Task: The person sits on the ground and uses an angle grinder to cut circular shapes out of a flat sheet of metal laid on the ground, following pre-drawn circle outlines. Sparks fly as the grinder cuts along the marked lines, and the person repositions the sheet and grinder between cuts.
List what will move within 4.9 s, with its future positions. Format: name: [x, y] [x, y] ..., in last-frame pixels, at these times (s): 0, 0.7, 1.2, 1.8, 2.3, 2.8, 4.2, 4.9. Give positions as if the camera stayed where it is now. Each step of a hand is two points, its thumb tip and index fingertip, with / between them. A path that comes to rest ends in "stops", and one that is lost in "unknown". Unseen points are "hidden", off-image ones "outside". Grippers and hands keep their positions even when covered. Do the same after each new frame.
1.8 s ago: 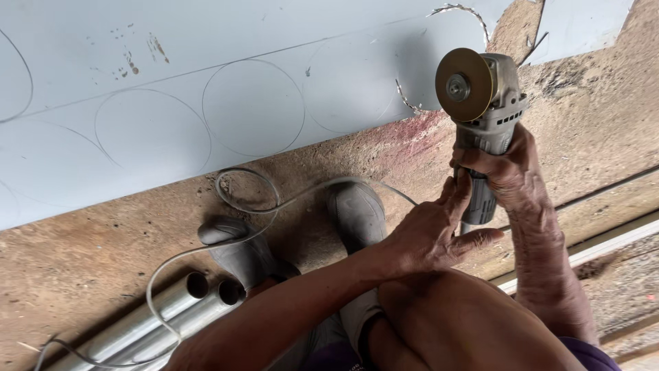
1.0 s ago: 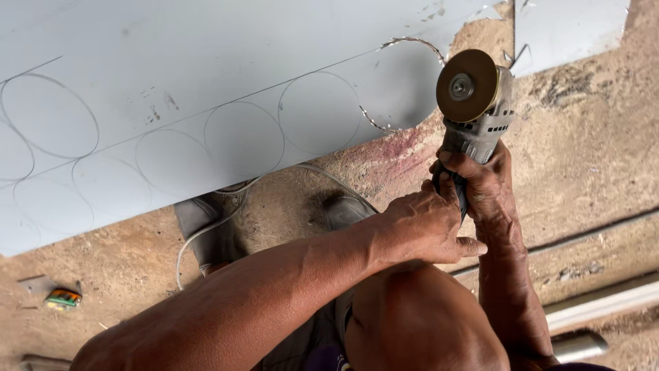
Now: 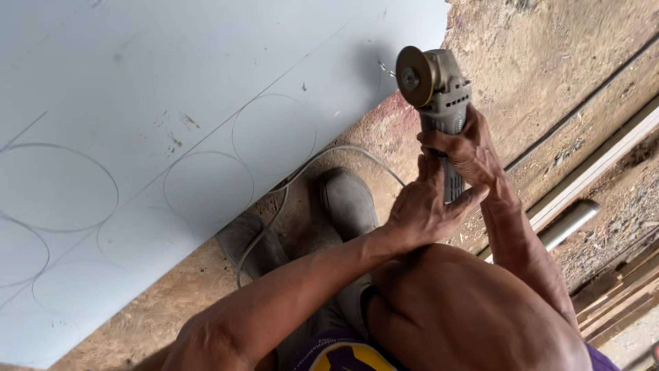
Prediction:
grey angle grinder: [444, 111] [430, 100] [431, 98] [428, 93] [429, 95] [429, 94] [432, 101] [431, 96]
left hand: [482, 201]/[437, 146] [465, 182]/[419, 132] [466, 176]/[420, 125] [469, 175]/[419, 125] [466, 187]/[453, 128] [453, 190]/[481, 162] [465, 186]/[423, 130] [470, 181]/[425, 127]
right hand: [423, 137]/[431, 117] [414, 128]/[425, 101] [413, 129]/[423, 99] [410, 123]/[420, 89] [412, 127]/[422, 88] [413, 124]/[423, 88] [413, 129]/[428, 100] [413, 128]/[424, 93]

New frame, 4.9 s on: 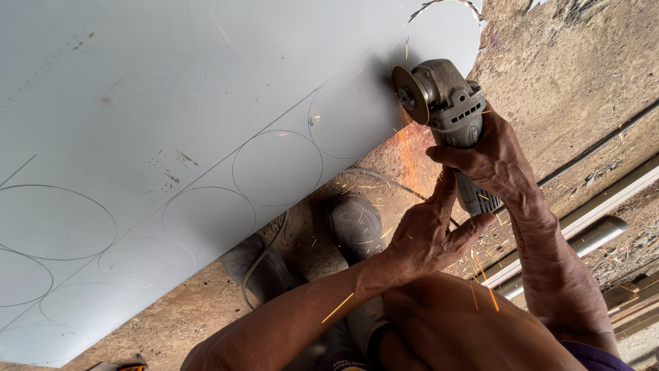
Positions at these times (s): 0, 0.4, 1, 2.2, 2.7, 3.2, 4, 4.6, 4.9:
grey angle grinder: [455, 123] [454, 120] [446, 131] [446, 117] [449, 114] [456, 121] [461, 127] [473, 99] [559, 116]
left hand: [490, 226]/[445, 156] [488, 225]/[442, 155] [469, 227]/[429, 169] [470, 221]/[429, 163] [473, 221]/[432, 162] [478, 235]/[438, 167] [451, 243]/[427, 163] [475, 232]/[435, 140] [536, 282]/[497, 154]
right hand: [432, 157]/[448, 115] [433, 156]/[451, 115] [421, 162]/[440, 132] [418, 151]/[439, 113] [418, 150]/[438, 110] [425, 151]/[435, 129] [432, 157]/[437, 133] [436, 135]/[448, 99] [495, 148]/[531, 93]

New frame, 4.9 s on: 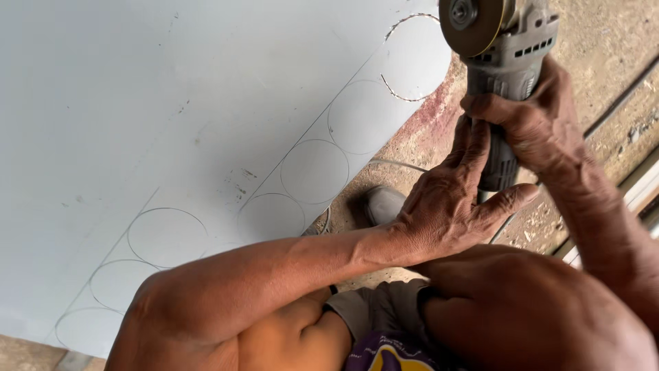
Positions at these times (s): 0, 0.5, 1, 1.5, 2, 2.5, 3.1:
grey angle grinder: [505, 68] [455, 81] [434, 132] [428, 128] [429, 124] [429, 119] [430, 118]
left hand: [529, 198]/[472, 110] [480, 179]/[448, 127] [451, 195]/[416, 162] [449, 183]/[413, 155] [450, 186]/[419, 160] [448, 185]/[416, 150] [453, 180]/[426, 152]
right hand: [466, 106]/[487, 61] [431, 113]/[456, 66] [414, 158]/[436, 136] [409, 159]/[433, 129] [409, 154]/[430, 125] stops

